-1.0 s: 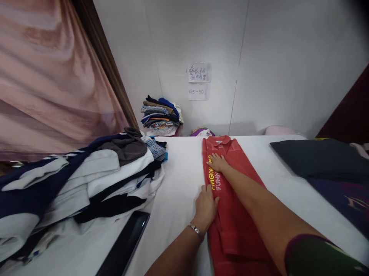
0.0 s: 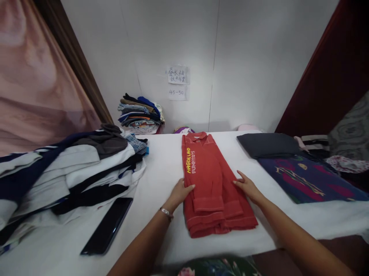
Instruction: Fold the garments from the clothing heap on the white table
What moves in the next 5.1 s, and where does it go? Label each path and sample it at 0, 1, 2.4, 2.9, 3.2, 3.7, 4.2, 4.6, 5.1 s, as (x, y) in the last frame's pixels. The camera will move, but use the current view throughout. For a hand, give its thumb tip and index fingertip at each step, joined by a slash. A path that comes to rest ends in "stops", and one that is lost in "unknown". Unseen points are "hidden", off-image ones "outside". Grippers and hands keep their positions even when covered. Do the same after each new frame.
red long-sleeved polo shirt with lettering: (210, 176) (185, 188) (198, 191) (200, 190) (217, 184) (223, 185) (231, 186) (231, 187) (222, 186)
left hand: (196, 185)/(192, 179) (146, 215)/(147, 201) (148, 179)/(154, 176) (147, 173)/(152, 172) (167, 167)/(170, 163) (184, 180)/(182, 173) (171, 177)/(174, 179) (176, 199)/(176, 194) (166, 208)/(178, 196)
right hand: (232, 181)/(236, 171) (215, 191)/(218, 190) (274, 192)/(273, 188) (272, 171)/(274, 167) (291, 185)/(294, 181) (242, 187)/(238, 173) (217, 192)/(214, 181) (220, 194)/(216, 184) (217, 214)/(210, 202)

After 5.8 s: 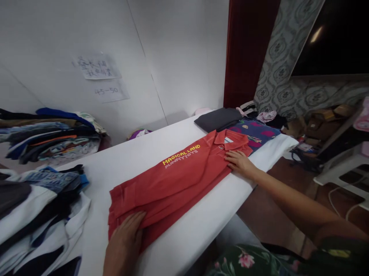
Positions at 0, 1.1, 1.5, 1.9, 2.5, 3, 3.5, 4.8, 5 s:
left hand: (139, 227)/(150, 211) (137, 228)/(146, 215) (138, 227)/(147, 215) (138, 229)/(147, 215) (143, 229)/(145, 215) (140, 187)/(136, 182) (136, 188)/(130, 184) (128, 189)/(112, 189) (128, 188)/(108, 190)
right hand: (230, 163)/(223, 160) (248, 149)/(245, 149) (248, 152)/(246, 150) (250, 152)/(246, 150) (220, 159)/(216, 155) (206, 153)/(204, 148) (203, 146)/(198, 142) unknown

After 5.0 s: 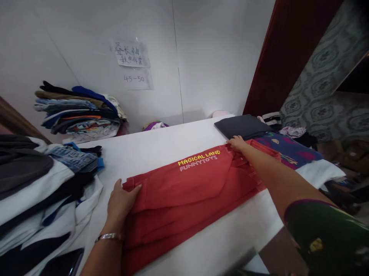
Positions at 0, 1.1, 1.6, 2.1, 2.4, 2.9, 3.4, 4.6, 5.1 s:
red long-sleeved polo shirt with lettering: (202, 184) (201, 186) (201, 185) (205, 184) (206, 181) (211, 186) (217, 184) (209, 183) (208, 184)
left hand: (140, 183)/(121, 179) (160, 190)/(156, 180) (163, 193)/(160, 183) (170, 196)/(175, 186) (168, 194)/(171, 188) (168, 196)/(172, 190) (164, 199)/(170, 190) (146, 204)/(155, 187) (145, 204)/(154, 187)
right hand: (231, 146)/(227, 145) (230, 152)/(227, 149) (239, 156)/(234, 152) (232, 161)/(226, 156) (233, 161)/(226, 156) (205, 192)/(198, 174) (208, 189)/(196, 173) (219, 183)/(223, 164) (221, 184)/(219, 167)

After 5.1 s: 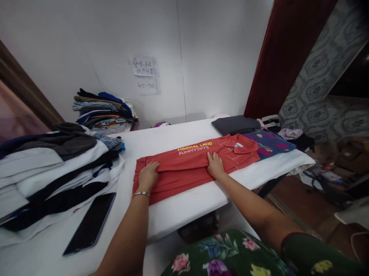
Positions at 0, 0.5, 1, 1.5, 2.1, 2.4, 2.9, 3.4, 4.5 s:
red long-sleeved polo shirt with lettering: (199, 163) (199, 164) (197, 165) (196, 165) (194, 166) (187, 168) (185, 171) (186, 169) (186, 166)
left hand: (153, 172)/(159, 163) (155, 173)/(159, 163) (159, 168)/(160, 166) (167, 162)/(164, 159) (157, 156)/(151, 158) (147, 154)/(141, 159) (156, 165)/(155, 160) (157, 167)/(158, 163) (166, 177)/(165, 168)
right hand: (210, 164)/(209, 152) (212, 168)/(209, 155) (200, 155)/(203, 149) (201, 153)/(202, 148) (225, 136)/(221, 137) (222, 137)/(220, 138) (219, 137)/(219, 139) (208, 141)/(207, 138) (216, 151)/(212, 147)

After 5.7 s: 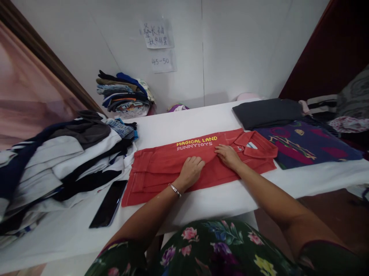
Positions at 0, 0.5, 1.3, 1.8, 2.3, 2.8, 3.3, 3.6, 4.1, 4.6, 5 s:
red long-sleeved polo shirt with lettering: (199, 162) (199, 162) (196, 160) (196, 163) (196, 163) (207, 163) (202, 163) (202, 164) (202, 165) (203, 163) (197, 163)
left hand: (200, 166)/(203, 167) (206, 164)/(205, 162) (203, 168)/(202, 170) (187, 157)/(184, 150) (189, 158)/(185, 151) (157, 168)/(155, 164) (137, 178)/(134, 177) (137, 177)/(134, 177) (130, 176)/(132, 175) (145, 162)/(134, 164) (144, 158)/(133, 159)
right hand: (218, 153)/(213, 151) (218, 153)/(213, 151) (219, 157)/(213, 156) (215, 147)/(216, 141) (228, 136)/(230, 133) (220, 147)/(217, 140) (209, 169)/(204, 160) (209, 169)/(204, 161) (209, 169)/(204, 160) (208, 168)/(202, 161) (204, 174)/(200, 164)

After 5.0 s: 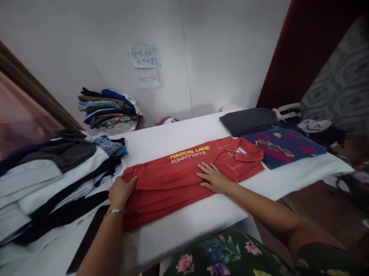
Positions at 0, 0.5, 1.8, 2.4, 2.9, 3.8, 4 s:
right hand: (201, 185)/(196, 175) (223, 184)/(217, 176) (259, 165)/(253, 164) (212, 169)/(209, 158) (210, 158)/(205, 149) (209, 153)/(210, 148) (209, 153)/(210, 148)

